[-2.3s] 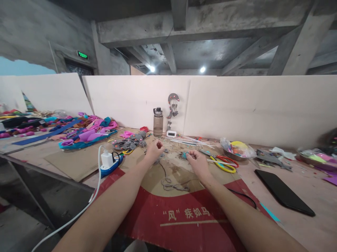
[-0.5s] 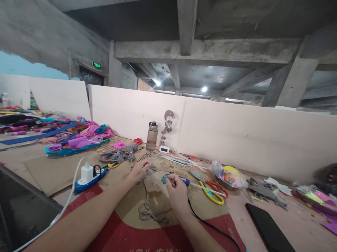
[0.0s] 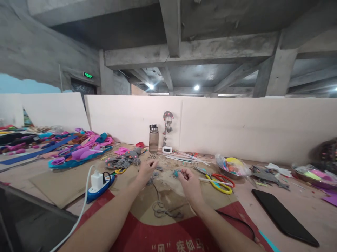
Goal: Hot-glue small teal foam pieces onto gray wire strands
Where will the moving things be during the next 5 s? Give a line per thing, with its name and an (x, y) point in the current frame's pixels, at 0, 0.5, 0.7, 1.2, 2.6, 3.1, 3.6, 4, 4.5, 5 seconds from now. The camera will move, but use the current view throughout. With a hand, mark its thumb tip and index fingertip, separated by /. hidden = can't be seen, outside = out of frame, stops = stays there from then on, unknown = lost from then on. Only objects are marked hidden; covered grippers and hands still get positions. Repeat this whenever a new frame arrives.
small teal foam piece: (176, 174) (175, 174) (176, 174) (179, 172) (176, 174) (173, 173) (172, 173) (174, 174) (162, 163) (157, 158)
left hand: (158, 161)/(153, 168) (155, 161)/(155, 167) (155, 161)/(151, 167) (151, 161)/(145, 165) (177, 175)/(176, 174) (174, 172)/(172, 172) (173, 170)/(170, 171) (175, 174)/(174, 173) (162, 163)/(161, 163) (156, 157)/(155, 158)
right hand: (179, 172)/(179, 175) (178, 173)/(178, 176) (178, 172)/(178, 175) (182, 169)/(182, 173) (177, 173)/(178, 176) (175, 175)/(175, 174) (177, 173)/(175, 175) (177, 175)/(178, 177) (176, 175)/(173, 179) (188, 174)/(190, 177)

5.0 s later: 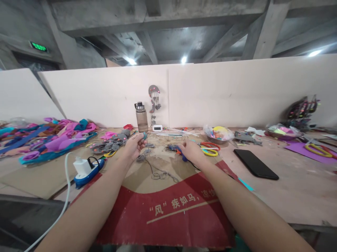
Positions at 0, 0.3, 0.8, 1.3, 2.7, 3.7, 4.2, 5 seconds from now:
small teal foam piece: (145, 136) (147, 136) (150, 137) stops
blue hot glue gun: (179, 150) (178, 149) (172, 133) (160, 138) (160, 139) (161, 140) (161, 140) (170, 143)
left hand: (144, 135)/(143, 136) (147, 135)/(145, 135) (151, 136)/(150, 138) stops
right hand: (179, 146)/(181, 149) (180, 156)/(182, 155) (175, 143)/(175, 138) (169, 147)/(169, 141) (168, 148)/(168, 141) (168, 149)/(168, 141) (168, 149)/(168, 141) (173, 147)/(175, 148)

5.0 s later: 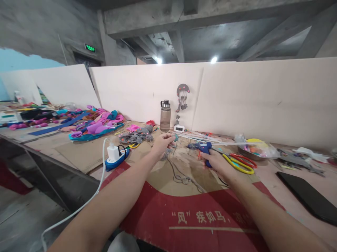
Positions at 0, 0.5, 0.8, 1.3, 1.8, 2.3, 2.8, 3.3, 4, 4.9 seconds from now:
small teal foam piece: (176, 138) (189, 144) (188, 143) (191, 146) (191, 148) (193, 151) (198, 151) (195, 153) (193, 154) (190, 155)
left hand: (178, 137)/(174, 140) (186, 144)/(187, 145) (187, 143)/(186, 144) (191, 145)/(189, 147) (193, 148)/(190, 149) (194, 152)/(194, 152) (181, 140)/(177, 146) (185, 146)/(179, 153) (193, 151)/(193, 151) (191, 154)/(191, 156)
right hand: (199, 152)/(201, 154) (190, 150)/(195, 143) (191, 149)/(194, 145) (195, 147)/(196, 150) (194, 148)/(197, 153) (196, 150)/(196, 152) (201, 150)/(206, 153) (199, 151)/(203, 155) (197, 153)/(197, 155) (193, 155)/(193, 157)

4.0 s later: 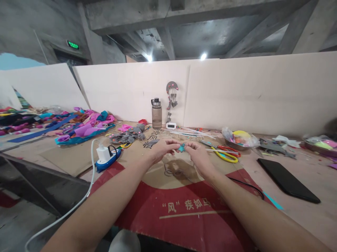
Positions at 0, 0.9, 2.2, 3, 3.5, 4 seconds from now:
small teal foam piece: (182, 148) (179, 150) (177, 145) (167, 138) stops
blue hot glue gun: hidden hidden hidden (197, 150) (194, 144) (189, 136)
left hand: (181, 146)/(182, 146) (180, 149)/(181, 151) (178, 145)/(177, 145) (166, 138)/(166, 137) stops
right hand: (186, 148)/(186, 149) (182, 150)/(182, 151) (184, 147)/(184, 144) (195, 154)/(200, 154) unknown

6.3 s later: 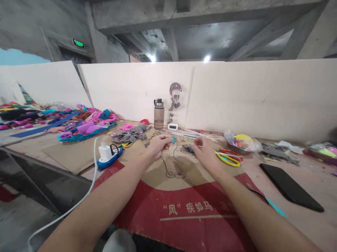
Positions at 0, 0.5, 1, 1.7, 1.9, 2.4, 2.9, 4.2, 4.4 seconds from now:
small teal foam piece: (174, 140) (180, 145) (180, 147) (182, 148) (183, 149) (185, 153) (179, 146) (187, 152) (186, 153)
left hand: (174, 140)/(172, 140) (180, 145)/(178, 145) (179, 146)/(179, 146) (180, 148)/(181, 148) (182, 150)/(182, 150) (185, 153)/(184, 156) (179, 145)/(178, 145) (188, 157)/(186, 157) (188, 157)/(185, 157)
right hand: (191, 144)/(195, 143) (185, 148)/(186, 148) (186, 145)/(186, 149) (188, 145)/(186, 150) (187, 145)/(186, 152) (185, 145)/(189, 157) (187, 146)/(188, 148) (185, 144)/(186, 152) (185, 144)/(187, 151)

